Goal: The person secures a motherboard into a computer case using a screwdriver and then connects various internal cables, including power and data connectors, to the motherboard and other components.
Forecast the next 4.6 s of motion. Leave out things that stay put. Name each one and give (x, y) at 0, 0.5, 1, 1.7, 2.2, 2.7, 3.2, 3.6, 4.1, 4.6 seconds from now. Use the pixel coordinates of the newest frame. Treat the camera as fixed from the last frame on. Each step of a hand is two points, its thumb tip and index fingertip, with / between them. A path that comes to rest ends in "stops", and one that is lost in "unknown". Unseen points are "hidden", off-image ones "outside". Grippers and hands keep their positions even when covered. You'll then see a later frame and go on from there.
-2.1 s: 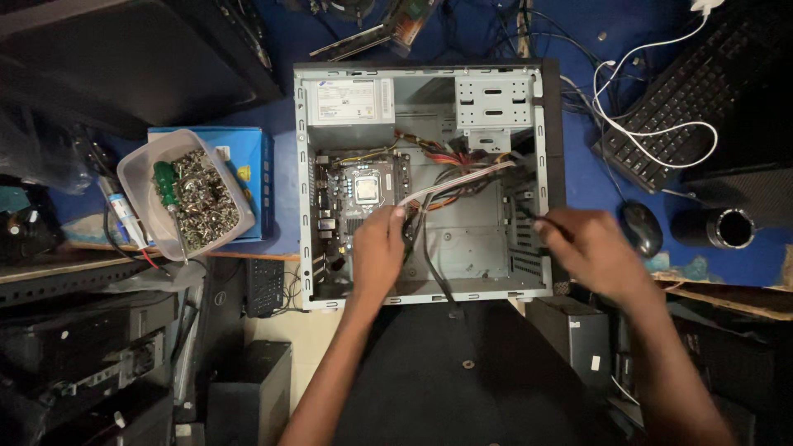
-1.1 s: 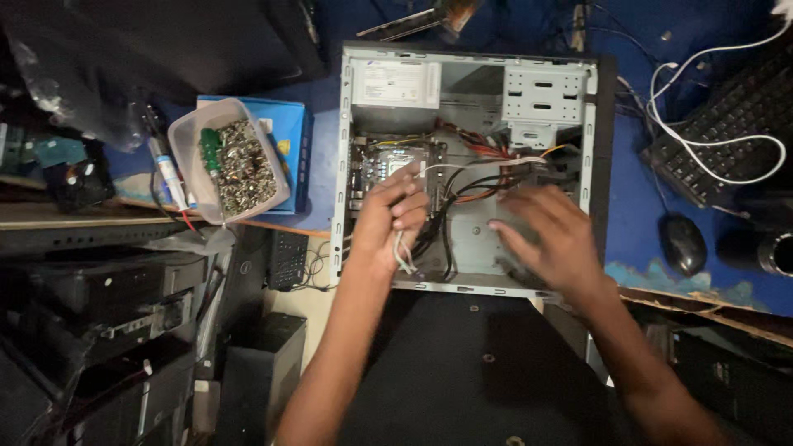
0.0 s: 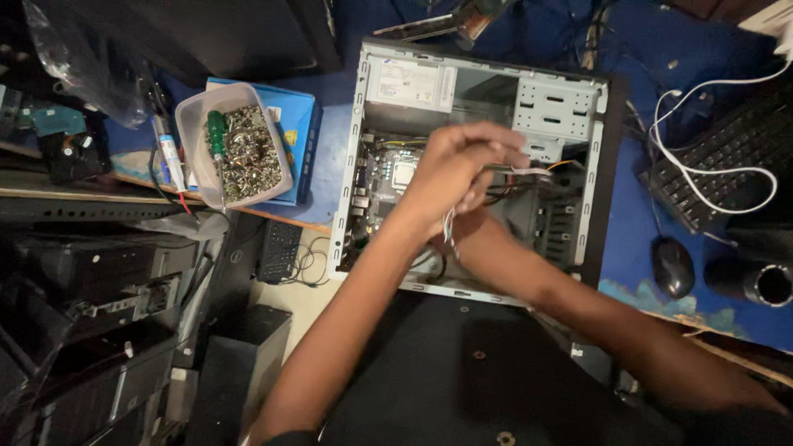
thin white ribbon wire: (496, 170) (565, 208) (612, 225) (559, 211) (645, 258) stops
bunch of grey ribbon and black cables: (441, 225) (441, 225) (441, 225) (441, 225) (441, 225) (434, 234) (495, 184) (552, 183) (539, 153) (584, 74)
round black cable with connector: hidden (533, 225) hidden hidden hidden hidden (590, 209) (615, 216) (571, 81) (542, 75)
black sleeved power cable: (446, 248) (446, 248) (446, 248) (446, 248) (446, 248) (446, 248) (446, 248) (446, 248) (438, 198) (434, 210)
left hand: (492, 152)/(516, 146) (587, 302)/(620, 280) (518, 230)/(533, 202) (546, 191)/(539, 182) (497, 258)/(504, 242) (323, 273)/(325, 258) (381, 292)/(398, 285) (463, 273)/(458, 236) (380, 261)/(391, 240) (351, 249)/(356, 232)
right hand: (441, 240)/(436, 234) (587, 255)/(585, 232) (669, 279)/(654, 269) (517, 276)/(514, 268) (472, 260)/(458, 245) (463, 216)/(451, 201) (531, 181)/(529, 159) (579, 169)/(590, 160) (551, 155)/(535, 158) (569, 78)/(571, 121)

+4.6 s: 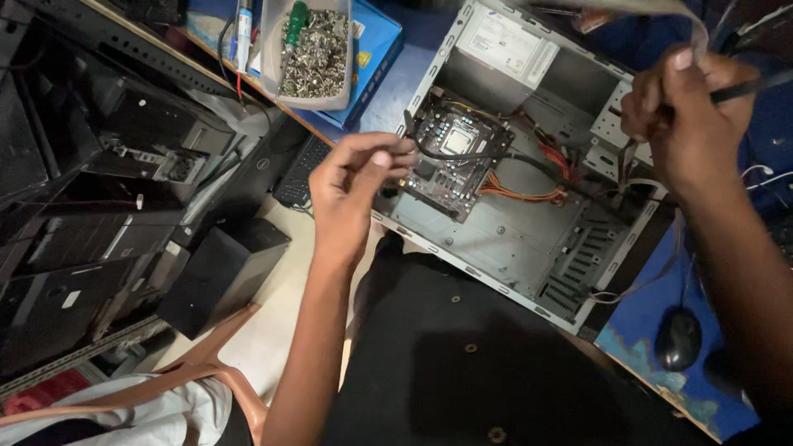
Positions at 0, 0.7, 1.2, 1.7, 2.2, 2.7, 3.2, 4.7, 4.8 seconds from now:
bunch of grey ribbon and black cables: (694, 68) (603, 164) outside outside outside outside (717, 140) (704, 145) (703, 145)
round black cable with connector: (654, 50) (616, 14) outside outside outside hidden hidden hidden hidden
black sleeved power cable: (477, 156) (517, 155) (517, 155) (494, 140) (487, 151) (483, 192) stops
left hand: (383, 158)/(394, 145) (493, 162)/(488, 93) (452, 171)/(457, 173) (423, 142)/(425, 129) (407, 130)/(392, 99) (415, 122)/(416, 125) (390, 126)/(389, 125) stops
right hand: (678, 64)/(655, 117) (544, 178)/(546, 181) (661, 146)/(653, 164) (701, 162)/(691, 173) (683, 159)/(675, 173) (695, 120)/(682, 140) (714, 102)/(698, 131) (658, 102)/(659, 126) (656, 101)/(657, 129)

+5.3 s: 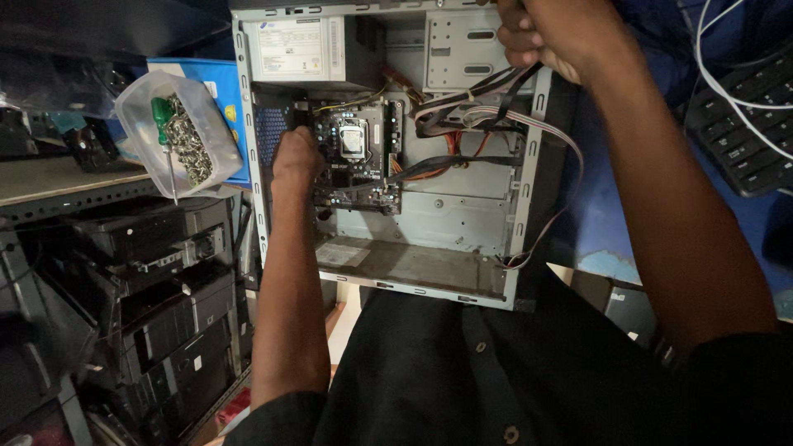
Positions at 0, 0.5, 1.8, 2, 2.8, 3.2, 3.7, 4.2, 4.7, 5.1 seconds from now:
bunch of grey ribbon and black cables: (518, 74) (518, 75) (523, 66) (523, 70) (517, 68) (519, 64) (524, 67) (515, 68) (525, 62) outside
left hand: (310, 150)/(309, 146) (312, 152)/(310, 145) (324, 144)/(323, 141) (324, 140)/(325, 137) (315, 162)/(312, 157) (310, 153)/(311, 157) (313, 144)/(310, 145) (316, 149)/(313, 146) (332, 149)/(325, 140) (332, 181)/(327, 157)
right hand: outside/(521, 13) outside/(528, 18) outside/(528, 13) (511, 1)/(530, 17) outside/(532, 17) outside/(524, 16) outside/(527, 12) outside/(524, 18) outside outside

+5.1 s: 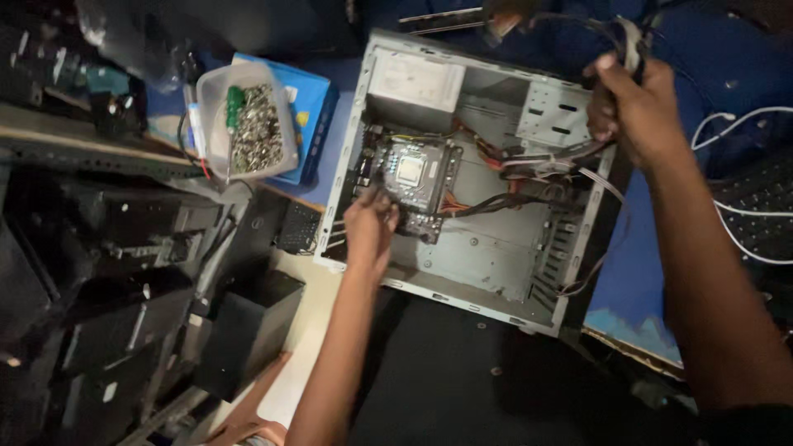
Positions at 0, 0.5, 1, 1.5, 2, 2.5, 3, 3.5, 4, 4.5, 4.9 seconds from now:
bunch of grey ribbon and black cables: (619, 99) (560, 120) (450, 224) (505, 240) (483, 267) (509, 244) (535, 229) (568, 184) (590, 181) (598, 182) (604, 184)
round black cable with connector: hidden hidden hidden (413, 292) (436, 274) (431, 313) (397, 315) (440, 276) (466, 271) (473, 269) (473, 268)
black sleeved power cable: (449, 213) (434, 218) (424, 213) (414, 209) stops
left hand: (386, 201)/(385, 181) (391, 220)/(386, 193) (327, 232)/(335, 202) (366, 332)/(367, 314) (383, 331)/(378, 302) (364, 309)/(363, 304) (357, 351)/(340, 359) (325, 284)/(325, 278) (353, 284)/(351, 282) stops
right hand: (602, 58)/(595, 79) (534, 130)/(521, 133) (435, 251)/(426, 242) (455, 295)/(456, 277) (428, 311)/(431, 298) (458, 283)/(468, 261) (561, 182)/(559, 199) (577, 154)/(567, 179) (599, 155)/(599, 164) (613, 150)/(609, 164) (623, 160)/(621, 171)

